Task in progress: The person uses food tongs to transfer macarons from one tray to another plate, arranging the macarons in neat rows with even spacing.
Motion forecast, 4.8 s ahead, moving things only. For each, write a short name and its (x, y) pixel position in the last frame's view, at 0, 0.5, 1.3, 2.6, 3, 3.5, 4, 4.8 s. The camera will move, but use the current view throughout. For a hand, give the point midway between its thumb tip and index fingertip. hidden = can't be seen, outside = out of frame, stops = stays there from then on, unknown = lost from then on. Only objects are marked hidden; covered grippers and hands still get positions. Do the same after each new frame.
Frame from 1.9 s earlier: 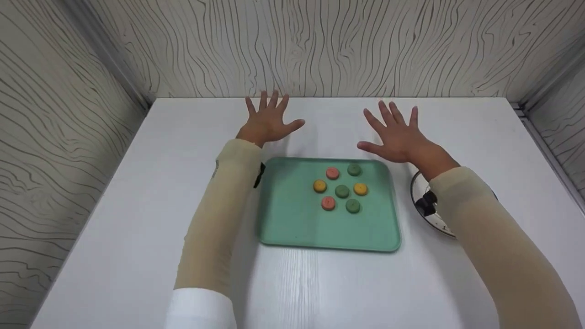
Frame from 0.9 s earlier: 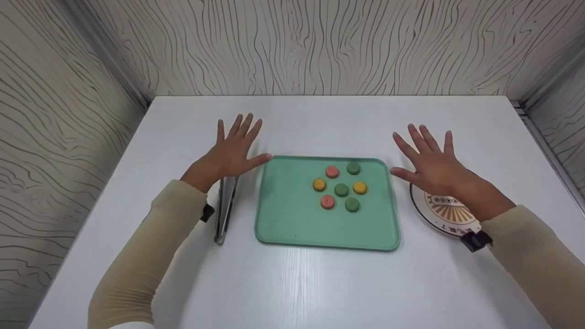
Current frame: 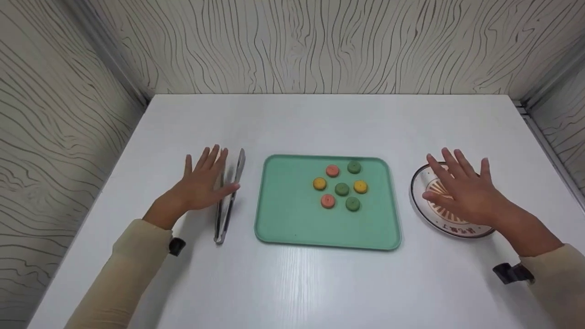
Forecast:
metal food tongs: (228, 196) (228, 196) (228, 196) (225, 187) (222, 186) (220, 183) (218, 180) (221, 174)
left hand: (240, 175) (234, 185) (236, 197) (229, 196) (227, 197) (225, 193) (225, 192) (229, 184)
right hand: (433, 182) (449, 189) (473, 210) (473, 217) stops

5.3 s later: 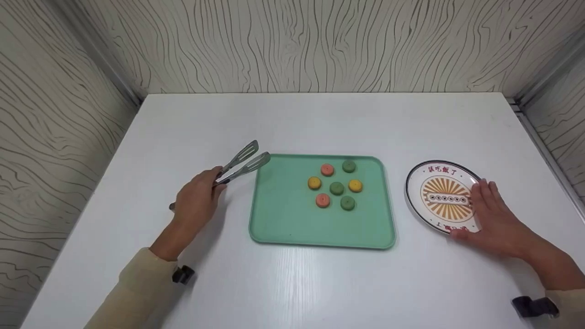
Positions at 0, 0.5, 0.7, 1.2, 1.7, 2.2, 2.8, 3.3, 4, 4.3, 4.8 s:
metal food tongs: (221, 176) (228, 177) (232, 178) (239, 177) (248, 177) (258, 178) (270, 178) (276, 179) (280, 181) stops
left hand: (231, 186) (237, 188) (241, 188) (249, 187) (257, 186) (268, 187) (280, 187) (285, 188) (288, 190) stops

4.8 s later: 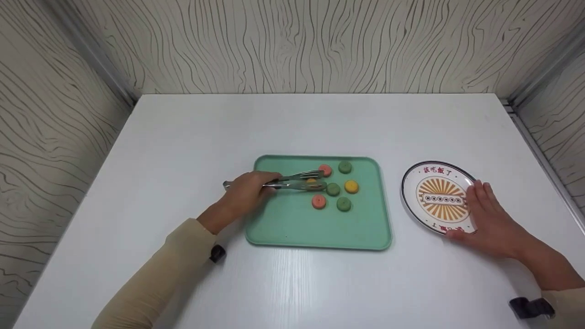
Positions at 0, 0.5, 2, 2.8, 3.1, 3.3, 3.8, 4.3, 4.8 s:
metal food tongs: (277, 183) (277, 183) (300, 163) (323, 160) (335, 160) (341, 160) (357, 159) (376, 160) (387, 161)
yellow macaron: (311, 184) (311, 183) (335, 165) (360, 162) (372, 163) (378, 163) (394, 163) (413, 166) (423, 164)
left hand: (286, 192) (285, 191) (307, 173) (332, 171) (341, 170) (348, 171) (363, 172) (381, 173) (392, 173)

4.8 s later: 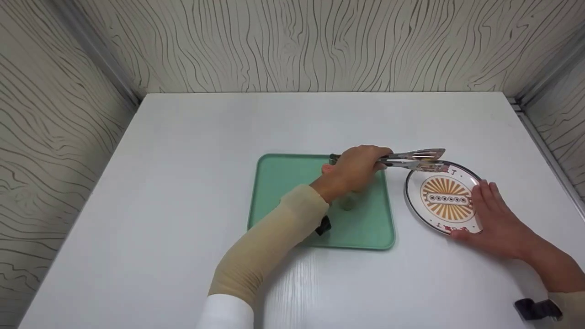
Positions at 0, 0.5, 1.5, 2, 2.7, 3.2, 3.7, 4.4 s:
metal food tongs: (390, 160) (405, 163) (430, 169) (433, 169) (431, 170) (432, 172) (432, 172) (434, 168)
yellow macaron: (427, 164) (440, 167) (465, 172) (465, 172) (462, 174) (462, 175) (459, 175) (456, 177)
left hand: (396, 172) (410, 174) (434, 179) stops

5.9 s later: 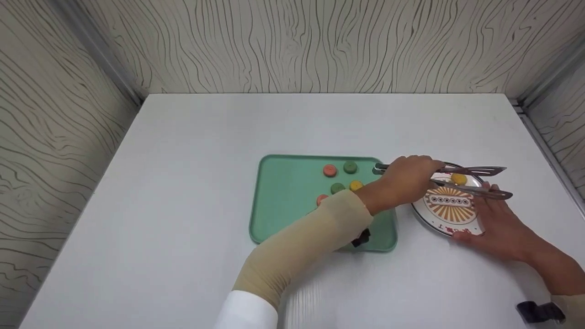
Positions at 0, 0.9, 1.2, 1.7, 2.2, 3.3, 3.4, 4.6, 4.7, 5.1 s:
metal food tongs: (441, 175) (422, 184) (414, 187) (399, 187) (379, 188) (337, 188) (332, 189) (302, 191) (299, 191) (291, 194)
left hand: (446, 185) (429, 194) (421, 198) (403, 197) (384, 199) (345, 198) (342, 199) (312, 200) (308, 200) (299, 203)

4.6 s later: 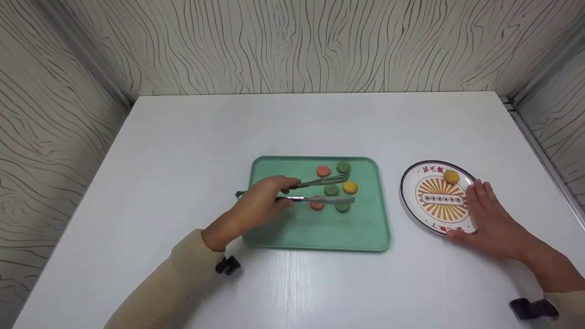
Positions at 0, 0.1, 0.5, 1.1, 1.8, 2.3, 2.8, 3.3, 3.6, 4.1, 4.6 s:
metal food tongs: (295, 193) (292, 193) (284, 196) (279, 200) (279, 201) (278, 202) (278, 201) (278, 200) (281, 196) (288, 190) (301, 187)
pink macaron: (316, 203) (316, 203) (316, 203) (316, 203) (316, 203) (319, 202) (319, 201) (319, 200) (322, 197) (330, 191) (343, 185)
left hand: (305, 202) (302, 202) (292, 205) (289, 208) (289, 211) (290, 214) (290, 212) (290, 210) (292, 207) (299, 201) (312, 196)

